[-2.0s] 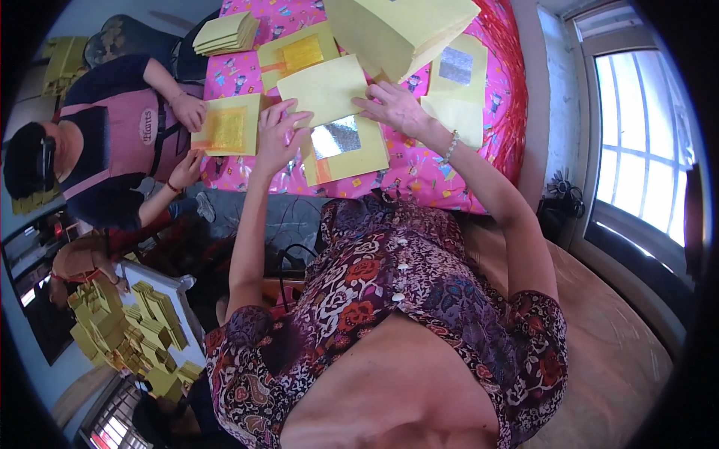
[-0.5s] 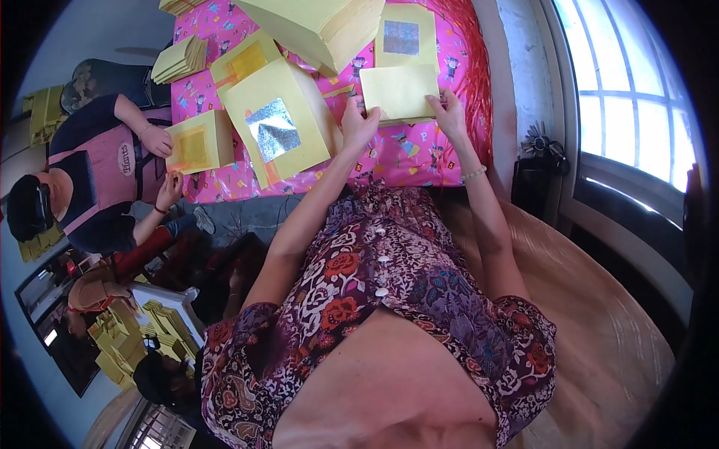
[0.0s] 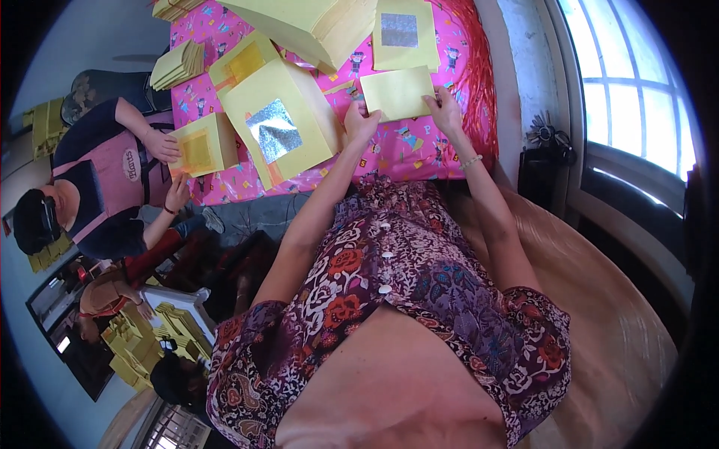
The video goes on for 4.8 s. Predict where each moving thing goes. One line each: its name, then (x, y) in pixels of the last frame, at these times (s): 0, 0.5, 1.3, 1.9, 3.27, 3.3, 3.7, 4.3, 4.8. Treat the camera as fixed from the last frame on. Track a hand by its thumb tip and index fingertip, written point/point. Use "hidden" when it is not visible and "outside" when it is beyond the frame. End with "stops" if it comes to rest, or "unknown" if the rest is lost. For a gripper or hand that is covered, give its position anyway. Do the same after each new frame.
yellow joss paper with silver foil: (397, 93) (408, 90) (377, 93) (290, 134) stops
left hand: (379, 111)/(368, 104) (390, 113)/(377, 104) (362, 114)/(329, 98) (265, 188)/(257, 165) (247, 196)/(239, 174) (247, 196)/(239, 174) (239, 196)/(231, 170) (224, 188)/(217, 169) (227, 192)/(220, 174)
right hand: (424, 97)/(429, 91) (433, 97)/(444, 85) (413, 91)/(426, 86) (300, 138)/(295, 126) (258, 173)/(263, 167) (258, 173)/(263, 167) (255, 174)/(257, 167) (265, 190)/(231, 176) (262, 169)/(234, 168)

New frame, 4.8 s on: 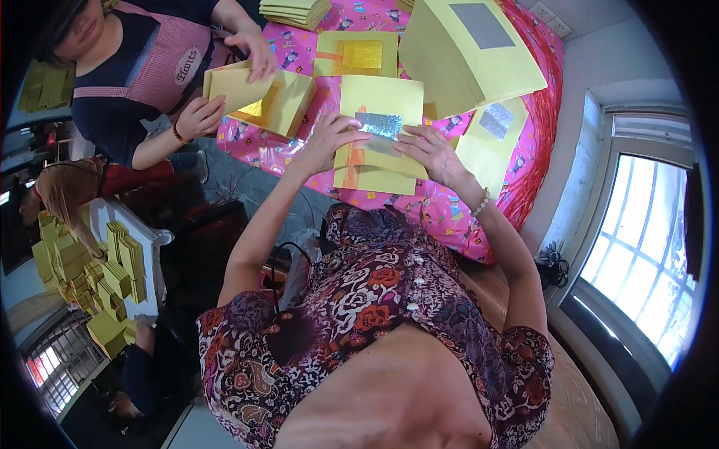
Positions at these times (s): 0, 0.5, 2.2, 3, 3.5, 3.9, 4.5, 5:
yellow joss paper with silver foil: (380, 126) (379, 110) (380, 113) (380, 105) (381, 107) (384, 101) (382, 106) (379, 106)
left hand: (355, 157)/(368, 137) (354, 132)/(354, 119) (348, 119)/(337, 101) (355, 116)/(350, 111) (378, 126)/(370, 108) (391, 124)/(374, 102) (389, 127)/(372, 107) (381, 127)/(366, 106)
right hand: (412, 162)/(397, 143) (405, 136)/(409, 128) (411, 115)/(418, 122) (408, 117)/(412, 109) (409, 121)/(407, 109) (403, 122)/(411, 105) (410, 133)/(411, 116) (397, 129)/(399, 114)

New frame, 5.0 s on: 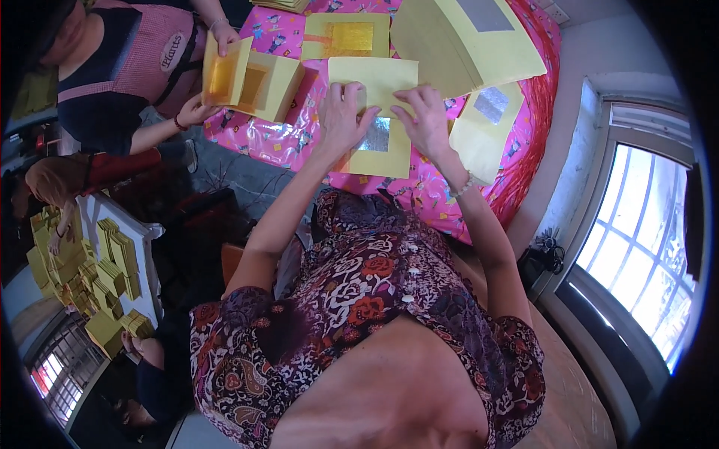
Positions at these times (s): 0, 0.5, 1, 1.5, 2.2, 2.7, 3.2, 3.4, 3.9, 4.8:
yellow joss paper with silver foil: (374, 88) (373, 82) (382, 87) (387, 89) (386, 87) (386, 86) (401, 81) (403, 85) (496, 140) (481, 147)
left hand: (377, 110)/(360, 88) (376, 107)/(362, 85) (363, 109)/(355, 85) (355, 111)/(358, 90) (351, 113)/(359, 90) (352, 107)/(354, 83) (369, 92)/(354, 83) (371, 96)/(360, 79) (475, 147)/(475, 130) (460, 151)/(455, 135)
right hand: (394, 112)/(396, 96) (384, 110)/(382, 85) (393, 112)/(387, 82) (399, 118)/(395, 89) (419, 120)/(422, 97) (414, 120)/(419, 93) (417, 117)/(421, 108) (423, 122)/(432, 105) (509, 162)/(512, 159) (496, 165)/(504, 164)

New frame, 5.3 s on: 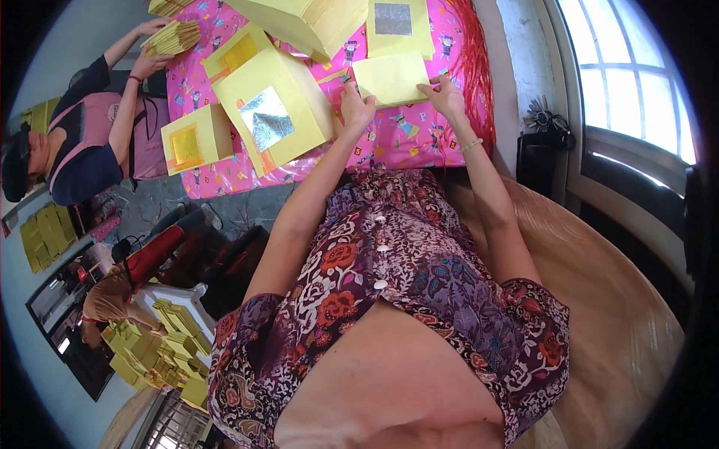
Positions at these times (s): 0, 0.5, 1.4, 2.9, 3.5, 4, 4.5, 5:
yellow joss paper with silver foil: (391, 79) (391, 73) (360, 85) stops
yellow joss paper with silver foil: (268, 113) (268, 113) (268, 113) (251, 121) (240, 124) (230, 110) (227, 112) (226, 114)
left hand: (372, 97)/(354, 83) (369, 91)/(346, 77) (269, 168)/(254, 137) (256, 169)/(253, 143) (235, 171)/(221, 143) (210, 154)/(203, 143) (201, 150)/(179, 143) (197, 152)/(176, 142)
right hand: (418, 86)/(434, 81) (424, 74)/(434, 77) (292, 155)/(275, 140) (267, 146)/(274, 138) (252, 158)/(254, 147) (247, 128)/(243, 114) (237, 120)/(250, 108) (240, 118)/(260, 116)

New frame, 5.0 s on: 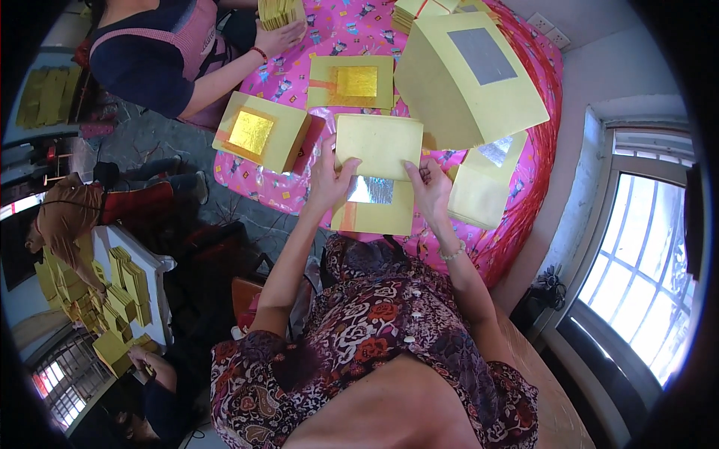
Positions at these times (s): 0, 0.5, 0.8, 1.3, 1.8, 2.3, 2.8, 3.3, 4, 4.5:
left hand: (356, 161)/(339, 136) (361, 155)/(346, 128) (364, 160)/(353, 141) (376, 161)/(373, 153) (395, 169)/(377, 150) (394, 170)/(377, 152) (391, 172)/(375, 155) (390, 172)/(374, 155) (368, 163)/(365, 151) (352, 169)/(360, 159)
right hand: (407, 165)/(417, 174) (410, 159)/(420, 170) (408, 163)/(421, 173) (409, 165)/(418, 162) (404, 168)/(414, 161) (411, 174)/(418, 169) (405, 174)/(413, 166) (392, 169)/(392, 162) (393, 164)/(391, 156) (394, 170)/(393, 162)

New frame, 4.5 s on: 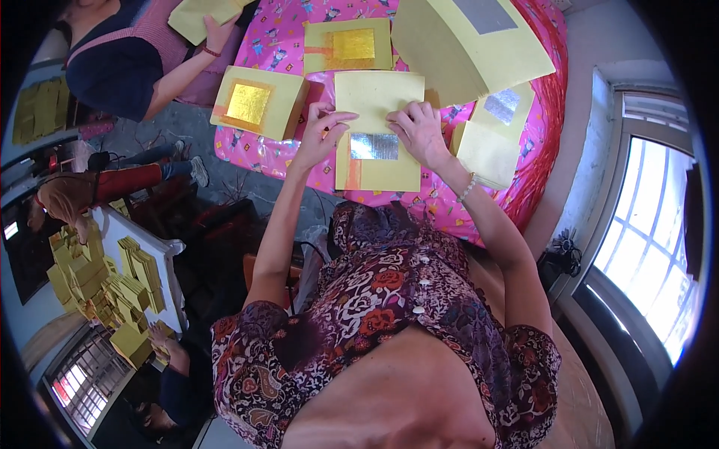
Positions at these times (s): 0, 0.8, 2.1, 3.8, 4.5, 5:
yellow joss paper with silver foil: (379, 102) (395, 96) (482, 147) (479, 141) stops
yellow joss paper with silver foil: (376, 149) (376, 149) (376, 149) (376, 149) (376, 149) (381, 118)
left hand: (346, 129)/(353, 117) (367, 108)/(351, 99) (463, 147)/(456, 129) (475, 164)/(471, 131) (384, 172)/(393, 144) (377, 161)/(382, 144)
right hand: (392, 127)/(390, 117) (404, 130)/(409, 125) (500, 156)/(510, 153) (506, 145)/(514, 144) (404, 173)/(404, 154) (403, 161)/(406, 156)

